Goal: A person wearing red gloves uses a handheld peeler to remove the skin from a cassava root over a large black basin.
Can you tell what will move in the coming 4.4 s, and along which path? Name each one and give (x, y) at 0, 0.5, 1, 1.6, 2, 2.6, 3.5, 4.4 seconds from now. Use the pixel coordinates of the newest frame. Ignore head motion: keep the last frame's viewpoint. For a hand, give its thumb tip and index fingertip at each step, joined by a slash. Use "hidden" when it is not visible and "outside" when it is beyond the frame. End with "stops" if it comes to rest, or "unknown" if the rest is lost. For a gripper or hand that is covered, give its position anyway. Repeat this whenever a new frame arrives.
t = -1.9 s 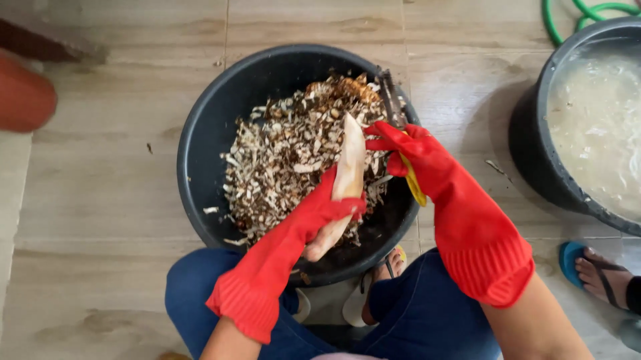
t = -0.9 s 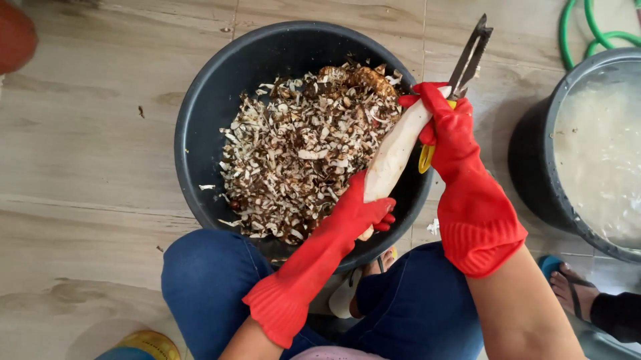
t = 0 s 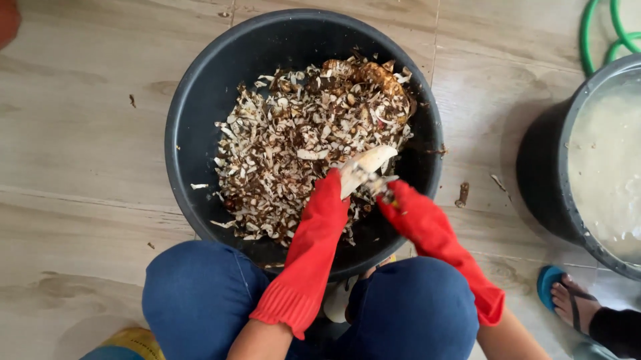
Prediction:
peeled white cassava root: (357, 172) (352, 172) (353, 169) (342, 142) (323, 145) (340, 176) (597, 205) (567, 135)
metal peeler with yellow handle: (383, 192) (362, 198) (364, 195) (377, 150) (359, 143) (415, 158) (554, 266) (506, 185)
left hand: (361, 194)/(344, 164) (335, 203)/(320, 174) (349, 202)/(334, 170) (319, 177)/(313, 131) (305, 183)/(298, 129) (307, 206)/(306, 158) (573, 204)/(570, 181) (259, 144)/(266, 163)
right hand: (380, 204)/(388, 185) (361, 201)/(368, 196) (375, 195)/(375, 200) (382, 163)/(389, 145) (361, 165)/(370, 142) (401, 134)/(382, 140) (536, 260)/(531, 260) (490, 175)/(484, 170)

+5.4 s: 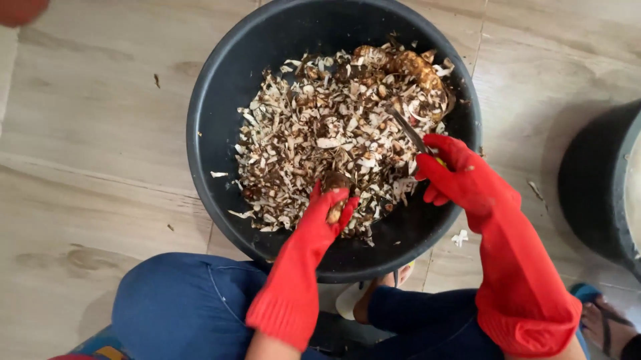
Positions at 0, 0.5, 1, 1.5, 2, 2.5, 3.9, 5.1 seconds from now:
metal peeler with yellow handle: (424, 149) (411, 163) (383, 168) (351, 224) (369, 195) (351, 212) (368, 186) (387, 168)
curved brown-skinned cassava root: (335, 194) (332, 189) (332, 184) (316, 160) (343, 174) (329, 160) (351, 182) (357, 182)
left hand: (347, 193)/(320, 178) (332, 189)/(336, 186) (322, 152)/(338, 157) (299, 121)/(327, 130) (326, 144)/(361, 156) (317, 127)/(330, 137) (343, 150)/(364, 167) (355, 152)/(374, 160)
right hand: (419, 159)/(427, 145) (397, 173)/(405, 157) (372, 188)/(383, 168) (356, 236)/(357, 213) (365, 209)/(369, 188) (354, 214)/(361, 196) (364, 193)/(367, 189) (389, 182)/(381, 187)

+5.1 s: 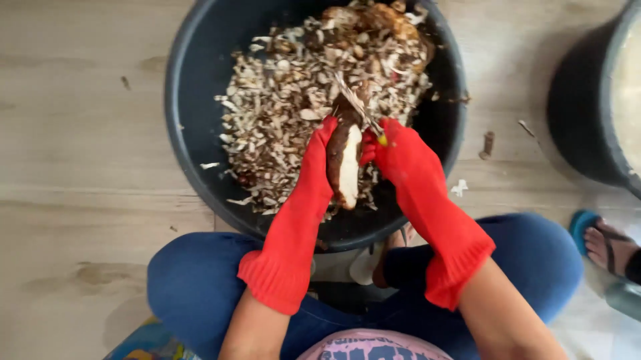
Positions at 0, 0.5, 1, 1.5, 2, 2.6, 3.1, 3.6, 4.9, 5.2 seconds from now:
metal peeler with yellow handle: (374, 128) (356, 144) (381, 127) (362, 135) (387, 111) (370, 178) (365, 176) (369, 143) (361, 157) (383, 134)
curved brown-skinned cassava root: (347, 150) (337, 149) (348, 173) (336, 162) (330, 143) (299, 101) (317, 112) (348, 135) (340, 127) (360, 152)
left hand: (339, 120)/(359, 124) (332, 123)/(357, 134) (347, 141)/(369, 157) (326, 125)/(350, 138) (318, 107)/(343, 114) (262, 72)/(306, 60) (283, 89)/(301, 75) (315, 93)/(350, 100) (309, 86)/(344, 88) (323, 111)/(355, 109)
right hand: (379, 141)/(371, 149) (352, 147)/(366, 148) (375, 135)/(374, 146) (366, 142)/(371, 144) (360, 125)/(368, 132) (371, 182)/(364, 171) (356, 185)/(362, 156) (361, 151)/(370, 133) (369, 165)/(372, 155) (376, 144)/(383, 140)

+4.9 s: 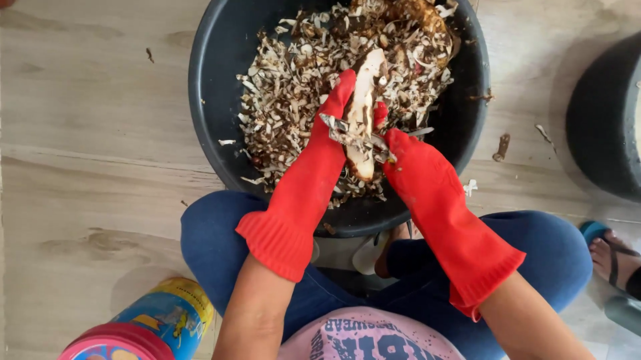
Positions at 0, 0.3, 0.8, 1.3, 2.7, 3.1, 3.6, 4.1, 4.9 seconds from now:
metal peeler with yellow handle: (380, 148) (405, 127) (391, 166) (404, 135) (386, 161) (400, 135) (387, 147) (401, 122) (398, 116)
curved brown-skinned cassava root: (364, 115) (381, 141) (342, 101) (373, 137) (356, 98) (371, 115) (367, 116) (368, 132) (377, 140)
left hand: (339, 71)/(371, 76) (349, 97)/(379, 99) (319, 66)/(351, 69) (368, 84)/(398, 101) (334, 62)/(372, 68) (344, 87)/(376, 88) (350, 93)/(368, 91) (353, 98)/(375, 88) (349, 109)/(369, 109)
right hand: (387, 157)/(390, 147) (396, 135)/(403, 133) (396, 172)/(392, 156) (394, 136)/(405, 141) (382, 154)/(390, 167) (378, 124)/(390, 126) (383, 137)/(387, 139) (384, 140)/(386, 131) (394, 127)/(396, 125)

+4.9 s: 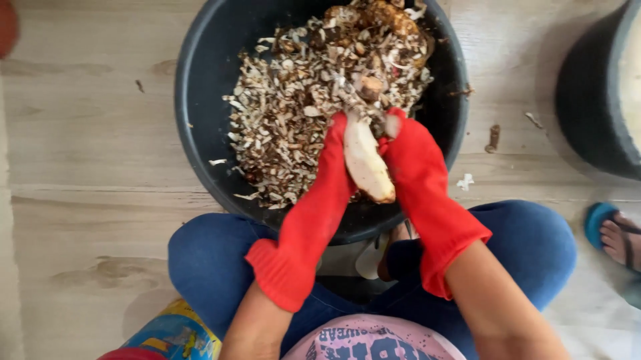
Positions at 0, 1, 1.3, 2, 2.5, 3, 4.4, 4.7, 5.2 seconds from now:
metal peeler with yellow handle: (379, 118) (417, 100) (385, 148) (370, 144) (368, 136) (378, 131) (358, 118) (356, 143) (373, 133)
curved brown-skinned cassava root: (365, 143) (367, 153) (340, 127) (350, 132) (349, 131) (348, 141) (337, 179) (328, 169) (330, 167)
left hand: (334, 115)/(354, 113) (352, 112)/(384, 127) (328, 94)/(365, 104) (319, 109)/(351, 102) (317, 106)/(356, 102) (326, 110)/(345, 106) (321, 148)/(316, 144) (305, 141)/(303, 142) (314, 139)/(318, 136)
right hand: (376, 129)/(379, 126) (403, 108)/(409, 108) (370, 155)/(373, 140) (353, 143)/(361, 133) (371, 150)/(379, 139) (371, 134)/(374, 132) (363, 156)/(357, 133) (378, 161)/(360, 146) (369, 151)/(374, 132)

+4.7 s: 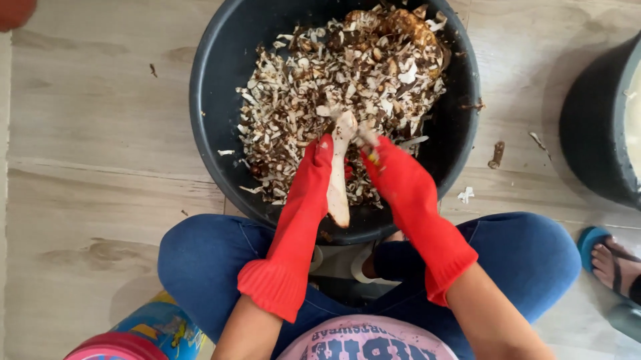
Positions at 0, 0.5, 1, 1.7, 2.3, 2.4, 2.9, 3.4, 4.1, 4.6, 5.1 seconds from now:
metal peeler with yellow handle: (368, 147) (386, 139) (369, 146) (370, 140) (388, 138) (373, 145) (389, 149) (375, 142) (407, 127) (379, 189) (371, 171)
curved brown-skinned cassava root: (339, 170) (343, 168) (342, 167) (343, 165) (344, 162) (343, 160) (343, 148) (360, 165) (331, 113) (311, 83) (338, 96)
left hand: (319, 140)/(315, 141) (331, 139)/(333, 136) (344, 139)/(333, 134) (340, 138)/(330, 137) (358, 135)/(334, 134) (349, 132)/(334, 134) (328, 126)/(352, 127) (341, 132)/(363, 143) (279, 93)/(313, 82) (278, 61)/(317, 46) (318, 67)/(353, 60)
right hand: (388, 167)/(371, 151) (380, 156)/(386, 138) (372, 155)/(380, 139) (378, 156)/(379, 137) (379, 155)/(385, 137) (378, 149)/(380, 127) (371, 149)/(382, 147) (381, 135)/(376, 144) (380, 141)/(379, 124) (375, 192)/(388, 197) (363, 176)/(375, 180)

